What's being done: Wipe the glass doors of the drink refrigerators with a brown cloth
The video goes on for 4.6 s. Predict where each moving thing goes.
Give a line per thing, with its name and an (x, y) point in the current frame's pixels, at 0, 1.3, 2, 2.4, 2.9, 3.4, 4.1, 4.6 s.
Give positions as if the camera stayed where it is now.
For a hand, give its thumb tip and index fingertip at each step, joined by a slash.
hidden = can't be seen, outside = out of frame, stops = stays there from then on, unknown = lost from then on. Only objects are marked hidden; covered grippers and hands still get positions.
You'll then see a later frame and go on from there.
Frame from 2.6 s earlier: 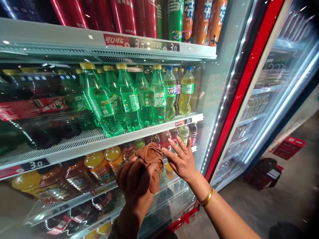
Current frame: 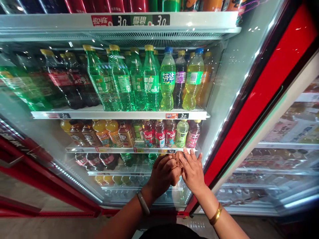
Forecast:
brown cloth: (176, 166) (146, 166) (134, 164) (123, 167) (109, 165) (101, 162) (103, 169) (82, 173)
left hand: (176, 169)/(180, 169) (145, 173)/(139, 159) (123, 171)/(113, 157) (113, 171)/(98, 157) (100, 168)/(85, 156) (94, 170)/(76, 157) (100, 179)/(82, 161) (71, 183)/(53, 169)
right hand: (184, 163)/(180, 154) (154, 168)/(145, 165) (137, 167)/(131, 166) (124, 168)/(121, 167) (110, 167)/(106, 165) (101, 165)/(96, 166) (107, 171)/(96, 169) (81, 176)/(81, 175)

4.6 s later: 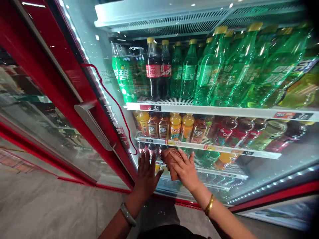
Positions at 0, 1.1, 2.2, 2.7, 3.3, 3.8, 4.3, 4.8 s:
brown cloth: (170, 161) (117, 124) (72, 80) (17, 4) outside hidden (40, 45) (71, 112)
left hand: (160, 168)/(154, 154) (121, 153)/(106, 139) (71, 96)/(29, 62) (16, 21)/outside outside unknown
right hand: (172, 163)/(168, 163) (119, 133)/(114, 127) (70, 83)/(65, 76) (23, 16)/outside outside unknown

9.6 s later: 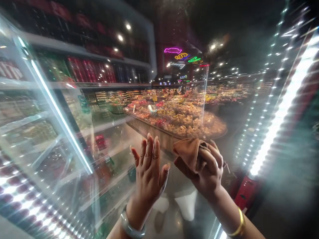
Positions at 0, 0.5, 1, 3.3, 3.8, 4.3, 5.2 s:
brown cloth: (190, 156) (172, 161) (155, 163) hidden hidden (206, 197) (181, 145)
left hand: (166, 164)/(157, 143) (153, 167)/(145, 150) (134, 174)/(126, 156) (145, 211)/(139, 190) (172, 214)/(166, 191) (201, 221)/(196, 197) (160, 152)/(162, 131)
right hand: (184, 159)/(185, 159) (167, 169)/(168, 171) (149, 176)/(150, 180) unknown

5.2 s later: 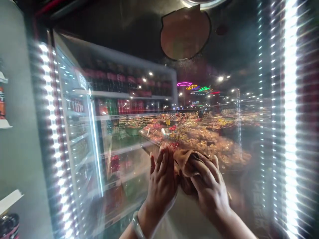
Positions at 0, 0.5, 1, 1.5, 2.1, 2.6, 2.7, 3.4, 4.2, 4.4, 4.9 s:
brown cloth: (188, 166) (190, 151) (198, 113) (184, 82) (162, 75) (137, 89) (133, 105) (130, 108) (136, 170) (132, 166) (150, 187)
left hand: (172, 171)/(173, 154) (163, 153)/(161, 132) (163, 126)/(161, 103) (154, 110)/(151, 89) (143, 102)/(141, 81) (131, 106)/(130, 91) (129, 109)/(127, 92) (116, 137)/(113, 120) (119, 180)/(113, 167) (122, 185)/(116, 172) (145, 198)/(141, 185)
right hand: (192, 175)/(186, 170) (190, 154)/(187, 153) (192, 120)/(192, 111) (181, 89)/(182, 82) (161, 90)/(161, 79) (141, 98)/(137, 90) (138, 109)/(133, 104) (130, 115)/(128, 108) (136, 179)/(131, 177) (133, 176)/(130, 173) (154, 198)/(147, 199)

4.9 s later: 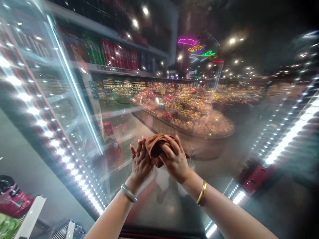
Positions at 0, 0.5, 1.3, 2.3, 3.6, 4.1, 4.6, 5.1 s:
brown cloth: (158, 147) (181, 154) (230, 161) hidden (152, 161) (131, 168) (121, 178) (140, 182)
left hand: (151, 155)/(150, 145) (174, 164)/(175, 152) (191, 168)/(192, 155) (179, 161)/(180, 151) (140, 173)/(136, 163) (129, 177)/(123, 168) (122, 185)/(117, 175) (139, 188)/(134, 178)
right hand: (162, 155)/(156, 156) (186, 161)/(183, 165) (219, 164)/(226, 161) unknown

